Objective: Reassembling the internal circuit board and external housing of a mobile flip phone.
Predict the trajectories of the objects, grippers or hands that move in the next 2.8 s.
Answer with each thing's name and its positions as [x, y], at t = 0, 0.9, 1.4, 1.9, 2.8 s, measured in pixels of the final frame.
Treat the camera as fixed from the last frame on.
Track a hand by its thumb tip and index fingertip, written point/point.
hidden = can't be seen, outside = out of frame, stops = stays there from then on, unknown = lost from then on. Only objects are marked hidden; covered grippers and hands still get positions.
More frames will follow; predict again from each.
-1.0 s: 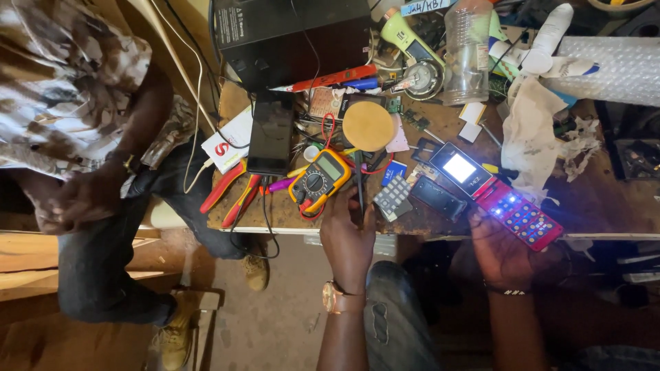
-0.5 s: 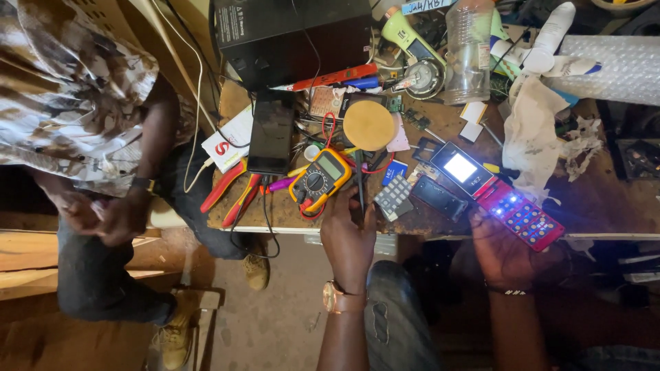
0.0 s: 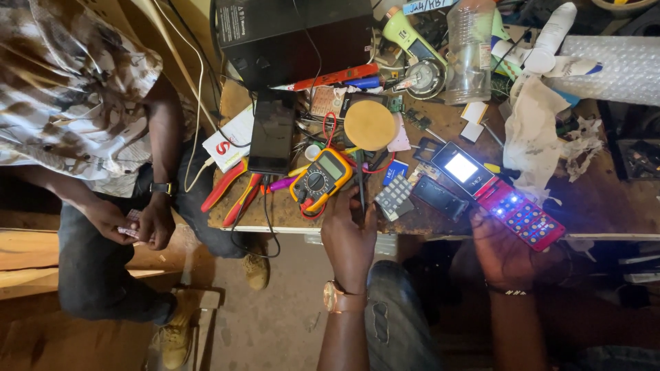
red flip phone: [497, 196] [499, 197] [454, 208] [444, 208] [432, 204]
left hand: [371, 210]/[356, 189] [357, 202]/[358, 196] [423, 214]/[431, 218] [429, 217]/[422, 217] [428, 219]/[420, 205]
right hand: [555, 247]/[527, 202] [557, 245]/[530, 200] [511, 239]/[489, 223] [489, 246]/[474, 211] [450, 243]/[442, 214]

